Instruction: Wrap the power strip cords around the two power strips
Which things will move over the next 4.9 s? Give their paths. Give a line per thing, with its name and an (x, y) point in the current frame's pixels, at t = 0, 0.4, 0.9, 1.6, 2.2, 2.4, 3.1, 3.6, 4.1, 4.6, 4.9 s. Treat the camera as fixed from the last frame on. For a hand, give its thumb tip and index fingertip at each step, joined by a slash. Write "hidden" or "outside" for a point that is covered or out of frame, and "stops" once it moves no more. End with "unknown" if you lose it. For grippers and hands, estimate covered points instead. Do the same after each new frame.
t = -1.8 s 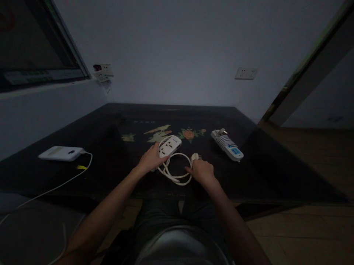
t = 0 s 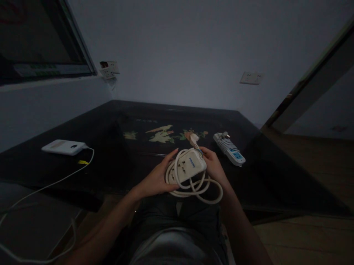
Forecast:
cream power strip with cord: (180, 172) (178, 170) (175, 167) (168, 162) (163, 159) (155, 153) (138, 141) stops
left hand: (181, 188)/(177, 150) (179, 187)/(178, 151) (178, 181)/(172, 149) (172, 170)/(167, 149) (165, 168)/(160, 142) (159, 159)/(149, 136) (144, 142)/(133, 129) (144, 141)/(133, 130) (140, 140)/(135, 130) (144, 145)/(140, 135) (143, 148)/(142, 137)
right hand: (194, 151)/(192, 152) (186, 157)/(183, 160) (196, 147)/(195, 146) (174, 148)/(174, 148) (165, 147)/(162, 141) (169, 146)/(166, 140) (185, 157)/(183, 159) (184, 161)/(181, 162) (184, 161)/(181, 163) (203, 169)/(200, 169) (230, 173)/(227, 170)

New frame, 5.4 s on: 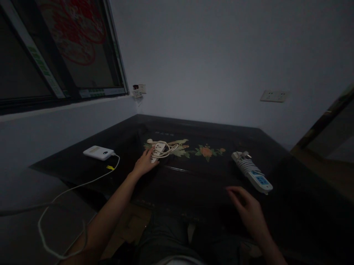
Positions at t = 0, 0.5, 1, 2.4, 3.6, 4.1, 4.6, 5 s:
white power strip with blue sockets: (252, 172) (252, 172) (252, 172) (252, 172) (248, 169) (224, 161) (203, 152) (203, 150)
left hand: (158, 162)/(154, 147) (155, 167)/(154, 149) (155, 164)/(154, 147) (158, 160)/(158, 148) (193, 165)/(198, 161) (211, 168)/(210, 159) (208, 163)/(201, 148) (202, 160)/(201, 149)
right hand: (228, 194)/(225, 192) (168, 145)/(168, 143) (164, 149)/(165, 149) unknown

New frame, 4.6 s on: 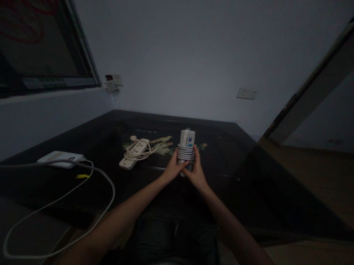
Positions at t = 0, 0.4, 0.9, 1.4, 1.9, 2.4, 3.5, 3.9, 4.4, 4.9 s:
white power strip with blue sockets: (186, 151) (185, 148) (176, 144) (186, 158) (180, 155) (184, 159) (185, 153) (175, 146) (189, 170) (184, 148)
left hand: (190, 161)/(184, 146) (184, 159)/(184, 147) (175, 153)/(174, 148) (179, 167)/(182, 156) (178, 161)/(178, 156) (174, 168)/(181, 158) (175, 160)/(179, 153) (172, 151)/(171, 146) (178, 170)/(184, 165) (174, 155)/(178, 150)
right hand: (182, 166)/(194, 146) (195, 157)/(198, 144) (192, 161)/(190, 163) (218, 149)/(215, 149) (230, 148)/(225, 150) (212, 150)/(207, 155) (221, 149)/(219, 149) (233, 150)/(226, 148) (221, 149)/(218, 150) (188, 166)/(185, 162)

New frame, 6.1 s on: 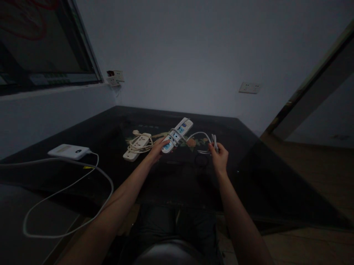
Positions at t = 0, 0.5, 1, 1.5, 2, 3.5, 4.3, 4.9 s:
white power strip with blue sockets: (177, 135) (186, 158) (174, 133) (179, 146) (182, 144) (178, 134) (179, 143) (180, 145)
left hand: (171, 141)/(174, 138) (178, 159)/(183, 156) (168, 139)/(171, 136) (173, 148)/(171, 142) (175, 147)/(174, 145) (168, 137)/(170, 134) (177, 148)/(176, 141) (178, 149)/(176, 142)
right hand: (210, 144)/(210, 146) (223, 142)/(223, 144) (226, 142)/(226, 144) (246, 144)/(245, 147) (219, 143)/(219, 145) (209, 145)/(210, 145) (206, 146)/(208, 146) (204, 146)/(205, 147)

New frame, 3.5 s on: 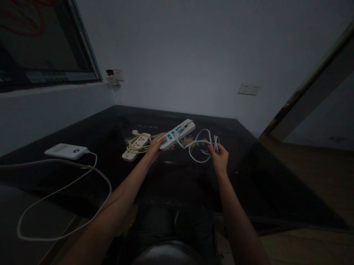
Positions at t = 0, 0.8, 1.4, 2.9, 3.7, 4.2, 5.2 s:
white power strip with blue sockets: (177, 134) (178, 144) (179, 145) (180, 154) (178, 155) (179, 156) (182, 152)
left hand: (168, 138)/(170, 134) (176, 148)/(175, 141) (177, 150)/(175, 143) unknown
right hand: (208, 145)/(209, 146) (205, 146)/(207, 147) (203, 147)/(204, 148) (198, 149)/(198, 152) (205, 147)/(203, 156) (212, 146)/(213, 155) (216, 175)/(221, 166)

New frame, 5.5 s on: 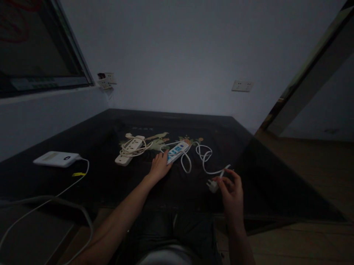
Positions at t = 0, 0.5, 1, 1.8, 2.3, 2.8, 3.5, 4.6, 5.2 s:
white power strip with blue sockets: (176, 152) (172, 152) (168, 154) (174, 155) (174, 155) (181, 158) (181, 166) (171, 171) (181, 179)
left hand: (170, 163)/(168, 150) (165, 164)/(163, 149) (162, 168)/(159, 152) (166, 172)/(162, 153) (166, 172)/(162, 153) (171, 180)/(166, 159) (172, 187)/(168, 167) (163, 187)/(162, 171) (172, 194)/(175, 175)
right hand: (218, 178)/(224, 170) (219, 186)/(216, 181) (212, 194)/(212, 195) (188, 197)/(187, 201) (181, 203)/(182, 209) (197, 186)/(195, 191) (202, 184)/(201, 177) (221, 168)/(221, 165) (181, 167)/(179, 166)

